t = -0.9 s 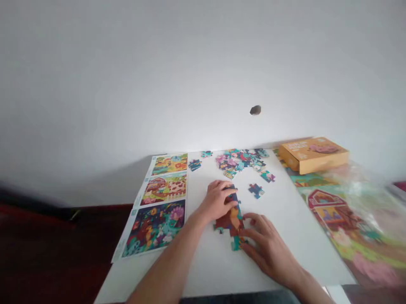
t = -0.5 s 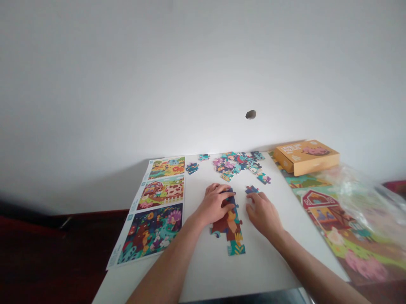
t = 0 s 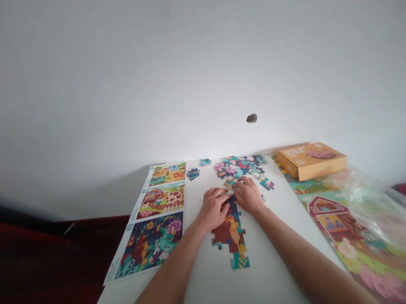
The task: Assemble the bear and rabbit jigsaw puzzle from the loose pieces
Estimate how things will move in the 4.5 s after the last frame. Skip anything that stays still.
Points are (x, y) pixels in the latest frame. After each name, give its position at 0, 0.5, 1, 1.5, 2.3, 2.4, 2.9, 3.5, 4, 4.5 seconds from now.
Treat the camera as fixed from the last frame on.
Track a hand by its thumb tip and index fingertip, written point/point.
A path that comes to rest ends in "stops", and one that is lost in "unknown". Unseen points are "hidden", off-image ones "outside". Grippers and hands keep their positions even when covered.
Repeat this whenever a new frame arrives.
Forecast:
white and teal puzzle piece: hidden hidden hidden hidden (226, 192) (227, 194) (224, 211) (223, 244) (229, 213) (248, 180)
left hand: (227, 204)/(234, 197) (230, 204)/(232, 192) (231, 204)/(232, 194) (230, 206)/(232, 195) (226, 195)/(226, 187) (225, 195)/(226, 189) (222, 196)/(226, 192) (224, 197)/(230, 197) (217, 196)/(224, 195) (218, 201)/(224, 198)
right hand: (237, 188)/(234, 187) (234, 189)/(228, 184) (251, 196)/(243, 187) (257, 177)/(260, 170) (229, 195)/(229, 193) (230, 193)/(230, 197) (230, 216)/(221, 204) (228, 239)/(224, 238) (232, 204)/(229, 208) (251, 183)/(248, 176)

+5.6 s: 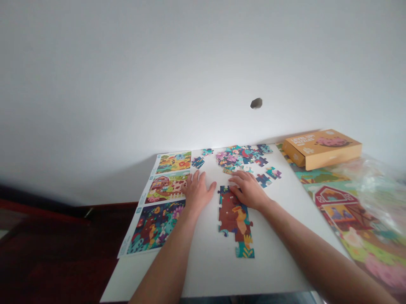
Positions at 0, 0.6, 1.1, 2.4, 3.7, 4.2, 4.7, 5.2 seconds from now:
purple and teal puzzle piece: (273, 172) (273, 172) (273, 172) (268, 172) (230, 241) (252, 232) (258, 241) (257, 241)
left hand: (213, 183)/(206, 174) (223, 194)/(228, 187) (235, 210)/(241, 201) (236, 208)/(238, 198) (230, 202)/(235, 194) (238, 221)/(245, 206) (233, 211)/(238, 197) (232, 212)/(238, 198)
right hand: (233, 186)/(229, 181) (246, 181)/(244, 168) (240, 176)/(241, 167) (266, 171)/(273, 164) (228, 233)/(219, 230) (247, 224)/(243, 218) (253, 233)/(246, 223) (253, 228)/(247, 222)

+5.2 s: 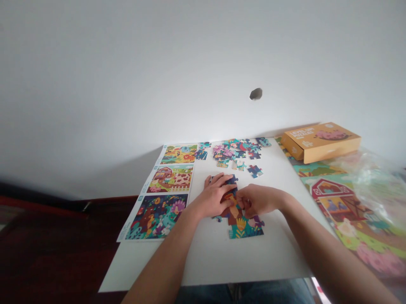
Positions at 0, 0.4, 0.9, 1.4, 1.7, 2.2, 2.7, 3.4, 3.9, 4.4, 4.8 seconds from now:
purple and teal puzzle piece: (255, 227) (254, 227) (259, 234) (265, 243) stops
yellow and green puzzle piece: (223, 164) (223, 164) (223, 164) (223, 164) (223, 164) (222, 162) (214, 161) stops
left hand: (231, 202)/(237, 188) (232, 202)/(237, 188) (230, 202)/(238, 189) (233, 200)/(240, 190) (232, 193)/(237, 185) (229, 182)/(227, 170) (223, 178)/(220, 167) (221, 177)/(220, 167) (221, 178)/(219, 168) (220, 178)/(219, 168) (232, 193)/(238, 181)
right hand: (251, 216)/(245, 211) (248, 215)/(246, 211) (244, 249)/(247, 244) (239, 179)/(236, 181) (251, 167)/(246, 165) (242, 166)/(239, 164) (237, 159)/(237, 159) (245, 147)/(241, 141) (234, 151)/(232, 148) (234, 152)/(232, 149) (235, 152)/(235, 147)

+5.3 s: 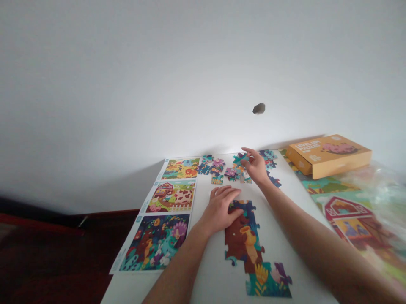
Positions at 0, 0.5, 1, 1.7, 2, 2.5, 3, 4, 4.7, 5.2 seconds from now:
turquoise puzzle piece: (240, 159) (231, 195) (233, 195) hidden hidden hidden hidden hidden hidden hidden
navy puzzle piece with orange circle: hidden hidden hidden hidden hidden hidden (236, 181) (232, 187) (241, 191) (242, 194)
orange puzzle piece: hidden (241, 167) (241, 167) (239, 170) (239, 172) (236, 176) (231, 176) (223, 177) stops
left hand: (243, 211)/(244, 193) (228, 193)/(228, 202) (232, 199)/(235, 201) (240, 207)/(243, 200) (239, 209)/(241, 198) (237, 205)/(237, 193) (235, 201)/(232, 182) (226, 190)/(226, 186) (232, 202)/(233, 186) (230, 204)/(239, 198)
right hand: (242, 161)/(241, 151) (238, 187)/(238, 194) (238, 188)/(240, 194) (244, 178)/(239, 173) (242, 180)/(236, 173) (247, 181)/(239, 171) (243, 181)/(237, 173) (238, 186)/(231, 182) (244, 183)/(241, 185) (245, 185)/(243, 188)

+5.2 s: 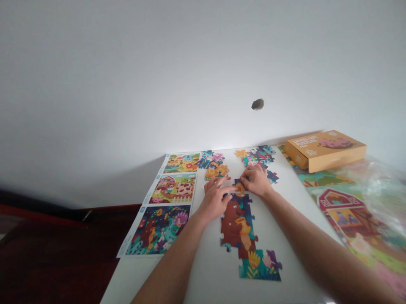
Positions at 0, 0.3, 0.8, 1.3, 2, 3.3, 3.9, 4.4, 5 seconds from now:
yellow-orange puzzle piece: (240, 153) (240, 153) (240, 153) (240, 153) (240, 153) (240, 153) (240, 153) (238, 157) (224, 171)
left hand: (229, 196)/(237, 190) (229, 195)/(239, 195) (229, 195)/(239, 194) (228, 195)/(239, 194) (228, 195)/(239, 193) (235, 205)/(241, 197) (235, 205)/(242, 197) (226, 187)/(229, 182) (218, 185)/(218, 177)
right hand: (243, 178)/(241, 181) (243, 176)/(243, 180) (243, 179)/(242, 181) (240, 183)/(241, 181) (242, 185)/(240, 186) (247, 173)/(245, 174) (250, 167)/(244, 166) (237, 159)/(241, 160) (237, 157)/(237, 153)

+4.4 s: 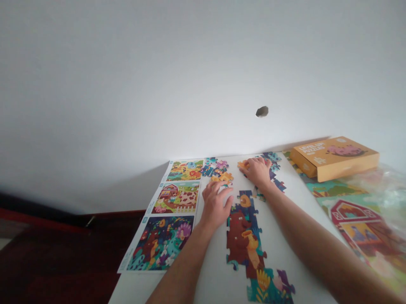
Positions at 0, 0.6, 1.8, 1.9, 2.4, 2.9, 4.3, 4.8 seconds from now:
pink flower puzzle piece: hidden hidden (222, 188) (222, 188) (223, 183) (222, 188) (228, 184) (231, 181)
yellow-orange puzzle piece: (243, 165) (229, 179) hidden hidden hidden hidden hidden hidden
left hand: (231, 197)/(234, 191) (223, 194)/(223, 185) (219, 190)/(220, 190) (219, 189)/(221, 189) (220, 189)/(222, 186) (224, 188)/(219, 192) (224, 192)/(229, 183) (225, 193)/(226, 185)
right hand: (242, 166)/(246, 167) (243, 164)/(242, 160) (243, 167)/(237, 161) (241, 166)/(237, 159) (227, 183)/(225, 182) (226, 182)/(229, 185) (231, 178)/(230, 177) (234, 175)/(232, 175)

